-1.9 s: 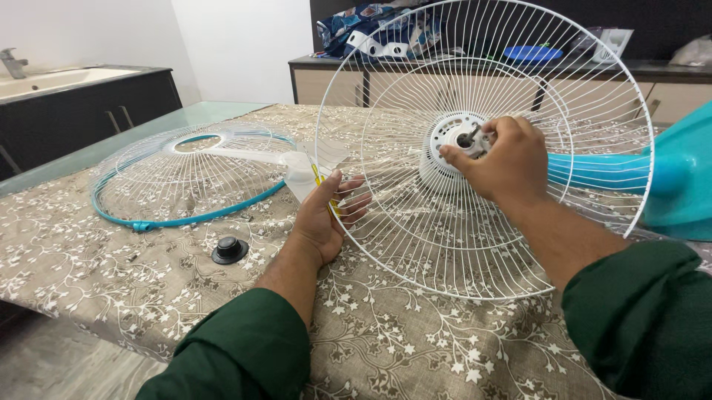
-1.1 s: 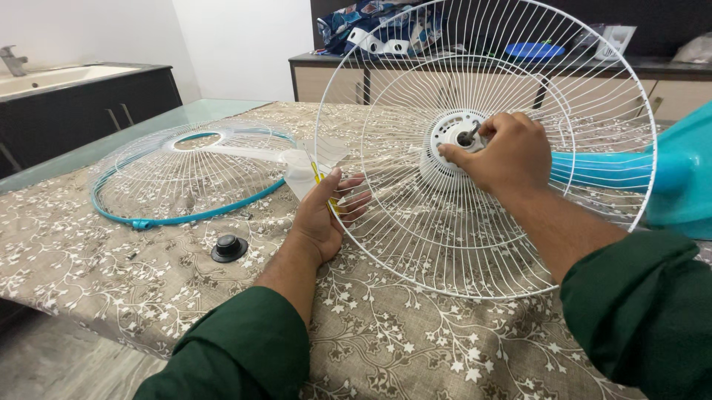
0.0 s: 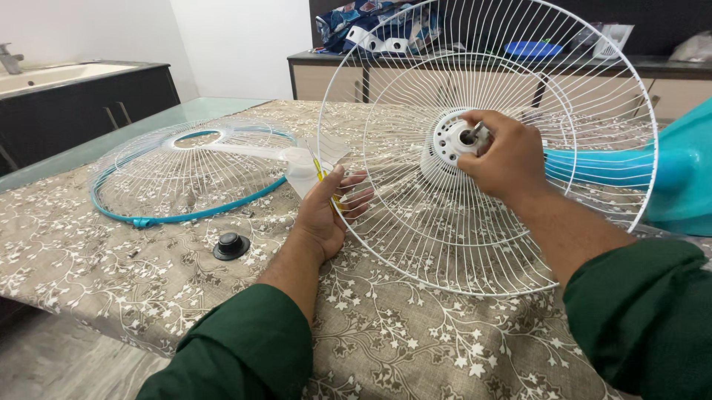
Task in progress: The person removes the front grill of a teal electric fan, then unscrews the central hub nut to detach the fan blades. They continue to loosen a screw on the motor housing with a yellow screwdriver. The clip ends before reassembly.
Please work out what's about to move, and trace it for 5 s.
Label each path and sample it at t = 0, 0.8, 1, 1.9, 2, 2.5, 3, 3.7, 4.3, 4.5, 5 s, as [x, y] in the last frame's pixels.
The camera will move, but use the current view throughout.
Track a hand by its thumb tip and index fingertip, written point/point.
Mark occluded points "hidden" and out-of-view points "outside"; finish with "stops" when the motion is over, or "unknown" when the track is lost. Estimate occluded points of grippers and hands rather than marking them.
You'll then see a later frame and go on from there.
right hand: [461, 158]/[465, 120] [477, 155]/[478, 126] [493, 146]/[511, 122] [456, 163]/[489, 128] [461, 163]/[490, 125] [460, 163]/[489, 130] [457, 158]/[494, 132] [455, 157]/[491, 133] [469, 160]/[486, 122] [456, 157]/[486, 124] [501, 141]/[510, 124]

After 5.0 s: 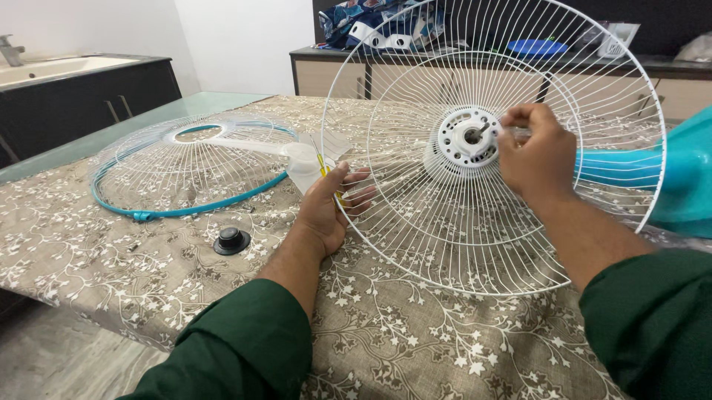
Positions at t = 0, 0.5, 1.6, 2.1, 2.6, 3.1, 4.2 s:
right hand: [501, 136]/[511, 119] [507, 129]/[510, 114] [471, 156]/[473, 122] [449, 163]/[494, 126] [476, 143]/[487, 121] [467, 155]/[495, 120] [467, 175]/[463, 135]

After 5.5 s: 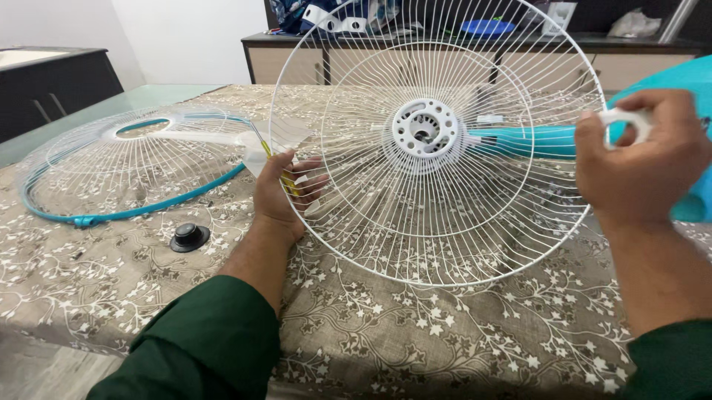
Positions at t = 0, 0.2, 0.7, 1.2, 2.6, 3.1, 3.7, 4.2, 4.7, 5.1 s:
white wire fan grill: [432, 131] [434, 135] [430, 133] [442, 144] [243, 86] [257, 111] [271, 119] [276, 117] stops
white plastic hub nut: [623, 129] hidden hidden hidden hidden hidden [392, 214] [392, 217] [323, 211] [273, 207]
yellow screwdriver: [278, 169] [281, 170] [284, 168] [282, 162] [119, 170] [193, 122] [204, 144] [366, 188] [205, 156] [184, 169]
left hand: [286, 151]/[308, 157] [287, 154]/[302, 158] [289, 161]/[298, 168] [291, 163]/[300, 161] [146, 140]/[167, 151] [229, 90]/[228, 122] [218, 113]/[233, 144] [392, 216]/[378, 212] [228, 175]/[218, 175] [202, 191]/[182, 185]
right hand: [602, 130]/[627, 130] [683, 110]/[684, 124] [667, 133]/[655, 128] [649, 96]/[635, 102] [412, 205]/[422, 204] [388, 238]/[397, 239] [391, 229]/[385, 198] [393, 232]/[393, 208] [389, 239]/[395, 234] [389, 239]/[394, 234]

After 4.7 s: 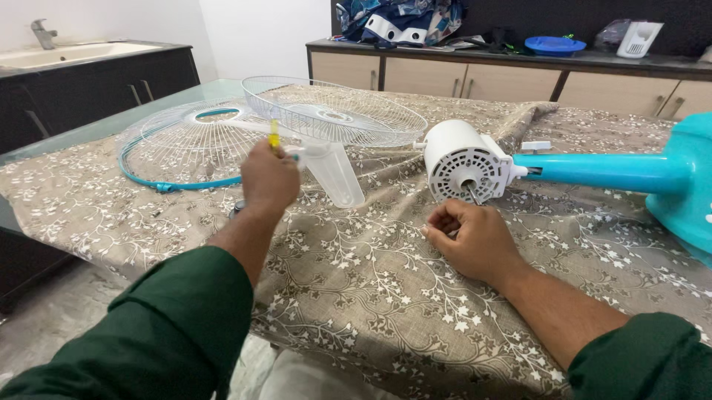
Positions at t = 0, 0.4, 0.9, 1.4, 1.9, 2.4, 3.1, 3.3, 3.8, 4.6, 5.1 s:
white plastic hub nut: [371, 198] [326, 189] [276, 179] stops
yellow screwdriver: [274, 137] [252, 147] [399, 190] [518, 215] [500, 211] [496, 215] [496, 215] [495, 217] [494, 215] [493, 218] [493, 222]
left hand: [290, 156]/[281, 155] [265, 168]/[249, 162] [390, 165]/[411, 189] [475, 184]/[475, 208] [474, 189]/[474, 199] [479, 197]/[477, 198] [478, 196]/[477, 200] [480, 197]/[480, 200] [498, 207]/[443, 165] [507, 246]/[481, 231] [503, 244]/[494, 215]
right hand: [429, 231]/[435, 228] [429, 231]/[434, 228] [435, 210]/[432, 224] [517, 224]/[501, 225] [501, 196]/[487, 207] [500, 203]/[475, 212] [505, 204]/[481, 216] [504, 205]/[480, 214] [500, 206]/[482, 212] [503, 198]/[477, 212] [501, 206]/[475, 205]

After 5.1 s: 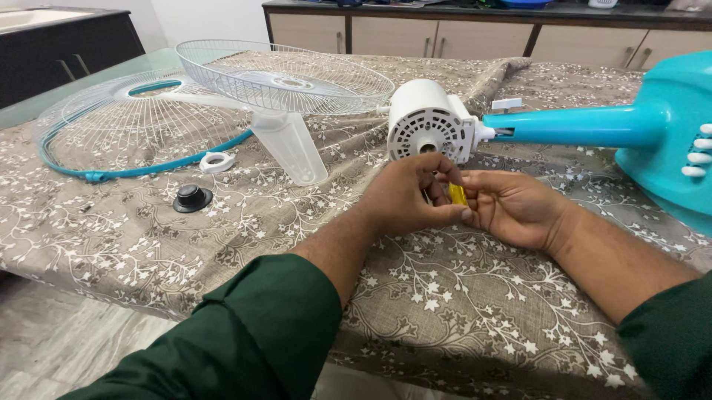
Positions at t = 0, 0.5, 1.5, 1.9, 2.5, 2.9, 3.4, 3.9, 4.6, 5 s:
yellow screwdriver: [456, 193] [456, 188] [453, 179] [454, 180] [456, 186] [459, 182] [457, 185] [450, 178] [456, 178] [456, 180]
left hand: [466, 217]/[457, 185] [458, 222]/[440, 184] [472, 202]/[452, 221] [475, 215]/[446, 216] [478, 225]/[434, 220] [479, 220]/[436, 209] [476, 220]/[434, 215] [476, 191]/[462, 218] [466, 184]/[468, 196] [467, 187]/[477, 203]
right hand: [465, 175]/[439, 176] [467, 172]/[436, 177] [464, 169]/[443, 175] [468, 165]/[439, 173] [461, 166]/[440, 172] [463, 163]/[442, 172] [463, 166]/[439, 175] [461, 163]/[442, 171] [466, 163]/[454, 173] [467, 163]/[445, 172]

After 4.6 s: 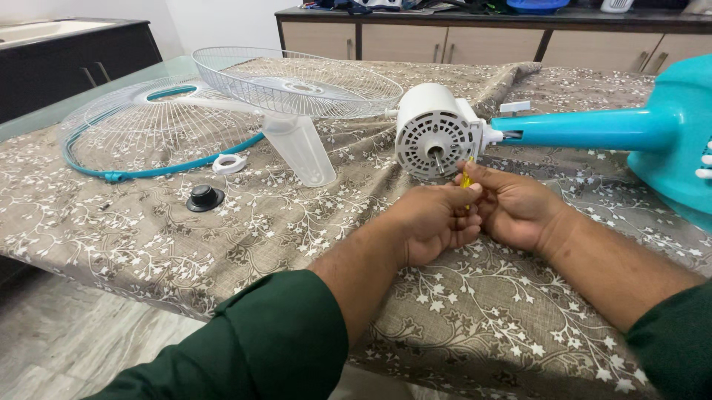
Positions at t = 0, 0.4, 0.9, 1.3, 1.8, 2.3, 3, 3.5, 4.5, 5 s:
right hand: [476, 167]/[463, 177] [477, 167]/[454, 175] [471, 168]/[447, 171] [473, 168]/[450, 174] [479, 173]/[462, 178] [466, 164]/[442, 181] [468, 164]/[447, 171] [470, 165]/[448, 172] [467, 153]/[443, 182] [471, 159]/[453, 168]

